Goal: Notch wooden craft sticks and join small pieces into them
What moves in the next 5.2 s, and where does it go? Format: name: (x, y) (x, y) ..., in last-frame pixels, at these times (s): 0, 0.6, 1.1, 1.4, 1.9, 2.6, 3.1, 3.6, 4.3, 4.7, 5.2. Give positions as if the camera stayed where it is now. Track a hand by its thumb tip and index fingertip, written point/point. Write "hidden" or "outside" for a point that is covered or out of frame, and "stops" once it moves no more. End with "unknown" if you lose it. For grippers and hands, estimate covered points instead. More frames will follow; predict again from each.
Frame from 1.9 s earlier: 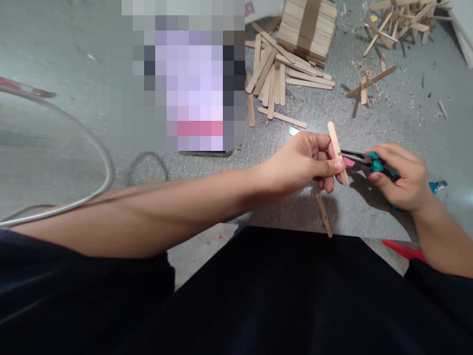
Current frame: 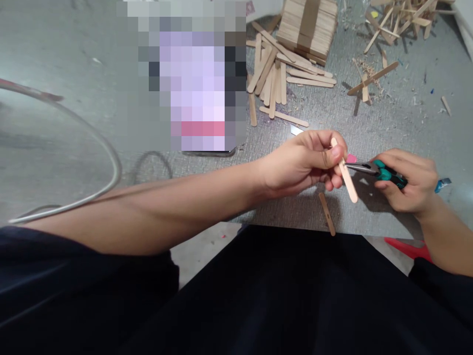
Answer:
notched wooden craft stick: (344, 171) (377, 143) (369, 135) (368, 135) (367, 150) (377, 168) (370, 167) (367, 170) (369, 170) (370, 171) (372, 179)
green-handled needle-nose pliers: (376, 171) (398, 158) (385, 153) (385, 155) (389, 160) (396, 165) (392, 165) (388, 167) (386, 166) (388, 167) (388, 172)
left hand: (362, 161)/(340, 162) (388, 157)/(340, 165) (376, 143)/(339, 157) (370, 141)/(338, 154) (367, 142)/(337, 157) (382, 173)/(347, 174) (376, 182)/(349, 175) (376, 186)/(342, 176) (384, 187)/(345, 174) (387, 185)/(343, 175) (383, 201)/(345, 187)
right hand: (372, 186)/(371, 170) (389, 175)/(388, 156) (377, 170)/(382, 146) (379, 171)/(381, 143) (381, 177)/(383, 142) (378, 182)/(384, 159) (374, 185)/(385, 148) (375, 184)/(381, 161) (376, 186)/(378, 159) (379, 185)/(377, 158) (377, 189)/(378, 164)

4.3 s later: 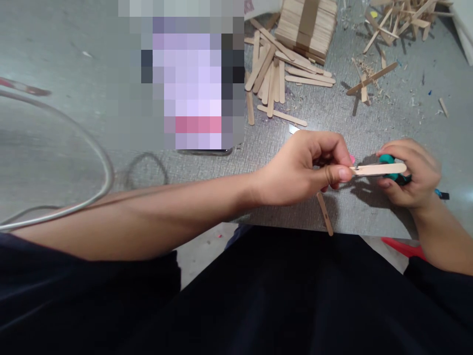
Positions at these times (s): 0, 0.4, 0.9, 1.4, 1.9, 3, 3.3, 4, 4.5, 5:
notched wooden craft stick: (368, 171) (369, 171) (370, 179) (365, 136) (359, 136) (340, 194) (338, 198) (341, 204) (343, 171) (366, 157)
green-handled needle-nose pliers: (384, 167) (386, 167) (386, 172) (384, 157) (384, 156) (370, 178) (371, 183) (374, 188) (374, 165) (381, 164)
left hand: (383, 187)/(344, 174) (386, 185)/(342, 176) (381, 202)/(344, 188) (383, 162)/(341, 154) (376, 168)/(341, 161) (382, 190)/(359, 188) (395, 198)/(360, 199) (386, 220)/(361, 201) (376, 143)/(347, 143) (367, 145)/(335, 134)
right hand: (374, 186)/(377, 159) (377, 186)/(375, 159) (375, 189)/(376, 165) (375, 171)/(379, 152) (375, 167)/(376, 155) (366, 195)/(359, 171) (366, 199)/(357, 177) (365, 200)/(358, 185) (372, 179)/(367, 163) (373, 176)/(370, 160)

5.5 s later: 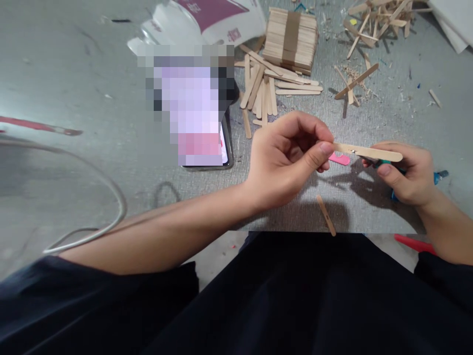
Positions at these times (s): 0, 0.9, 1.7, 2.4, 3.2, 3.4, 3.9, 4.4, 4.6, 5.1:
notched wooden craft stick: (362, 151) (353, 136) (354, 152) (352, 141) (358, 153) (359, 160) (360, 163) (363, 156) (363, 155) (359, 149)
green-handled needle-nose pliers: (379, 163) (374, 162) (371, 164) (379, 153) (378, 159) (382, 164) (384, 166) (382, 162) (382, 161) (379, 158)
left hand: (351, 153)/(326, 150) (358, 163)/(339, 166) (337, 162)/(337, 168) (359, 159)/(334, 163) (363, 169)/(341, 169) (362, 179)/(338, 177) (361, 185)/(336, 179) (365, 177)/(338, 175) (363, 177)/(340, 175) (340, 155)/(339, 162)
right hand: (372, 172)/(366, 162) (369, 169)/(363, 170) (368, 171)/(361, 169) (376, 159)/(370, 161) (370, 169)/(366, 154) (369, 173)/(368, 159) (369, 173)/(370, 164) (370, 173)/(366, 153) (369, 172)/(364, 153) (369, 168)/(369, 151)

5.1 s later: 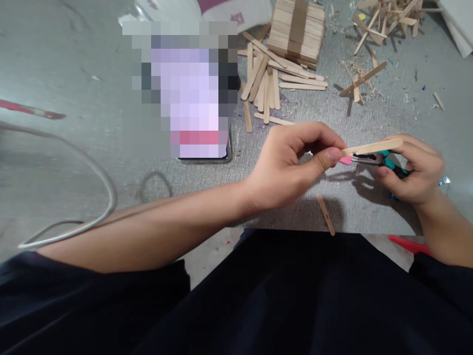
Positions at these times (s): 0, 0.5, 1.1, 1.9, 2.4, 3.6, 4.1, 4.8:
notched wooden craft stick: (365, 149) (360, 154) (365, 147) (368, 148) (358, 149) (344, 147) (340, 146) (338, 135)
green-handled needle-nose pliers: (382, 159) (385, 162) (383, 156) (383, 159) (375, 163) (373, 159) (373, 159) (384, 143)
left hand: (345, 154)/(344, 161) (346, 153)/(347, 159) (356, 156)/(345, 156) (372, 169)/(345, 171) (379, 180)/(342, 177) (376, 171)/(337, 157) (361, 167)/(347, 104) (341, 156)/(343, 126)
right hand: (372, 169)/(372, 152) (373, 168)/(372, 161) (373, 165)/(371, 151) (374, 169)/(371, 154) (369, 173)/(361, 162) (366, 172)/(366, 157) (366, 169)/(366, 157) (374, 154)/(380, 142)

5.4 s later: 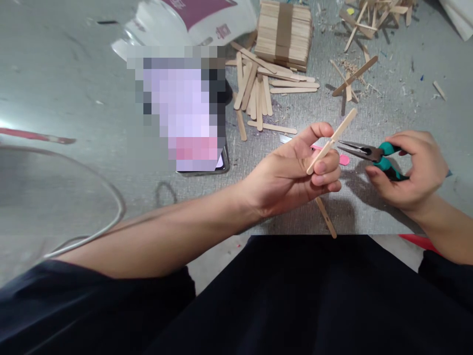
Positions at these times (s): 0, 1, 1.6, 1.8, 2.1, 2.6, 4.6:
notched wooden craft stick: (331, 141) (336, 147) (340, 131) (343, 133) (352, 163) (345, 140) (347, 129)
green-handled needle-nose pliers: (377, 155) (376, 159) (376, 149) (376, 149) (374, 150) (380, 147) (387, 145)
left hand: (336, 166)/(329, 136) (343, 165)/(328, 134) (332, 144)/(331, 122) (331, 148)/(330, 123) (333, 166)/(343, 119) (322, 143)/(325, 116) unknown
right hand: (359, 171)/(380, 141) (364, 171)/(378, 157) (365, 162)/(374, 149) (367, 161)/(374, 145) (364, 164)/(372, 146) (372, 159)/(377, 143) (380, 155)/(382, 148)

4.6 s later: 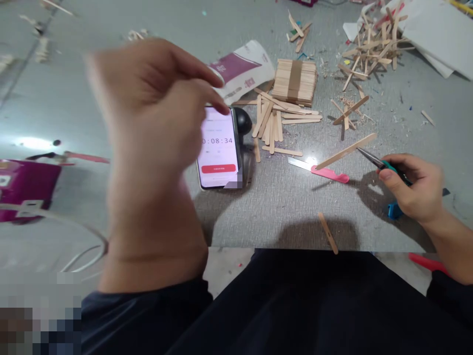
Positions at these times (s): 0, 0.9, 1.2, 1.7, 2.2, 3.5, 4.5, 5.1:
notched wooden craft stick: (346, 152) (339, 155) (339, 157) (323, 126) hidden (182, 75) (329, 171) (337, 161)
green-handled needle-nose pliers: (382, 165) (377, 169) (375, 171) (367, 164) (242, 94) (231, 97) (362, 159) (376, 184)
right hand: (375, 174)/(378, 167) (370, 177)/(373, 169) (368, 179)/(371, 171) (352, 181)/(365, 160) (241, 137)/(251, 93) (232, 138)/(234, 89) (364, 171)/(356, 158) (360, 187)/(357, 173)

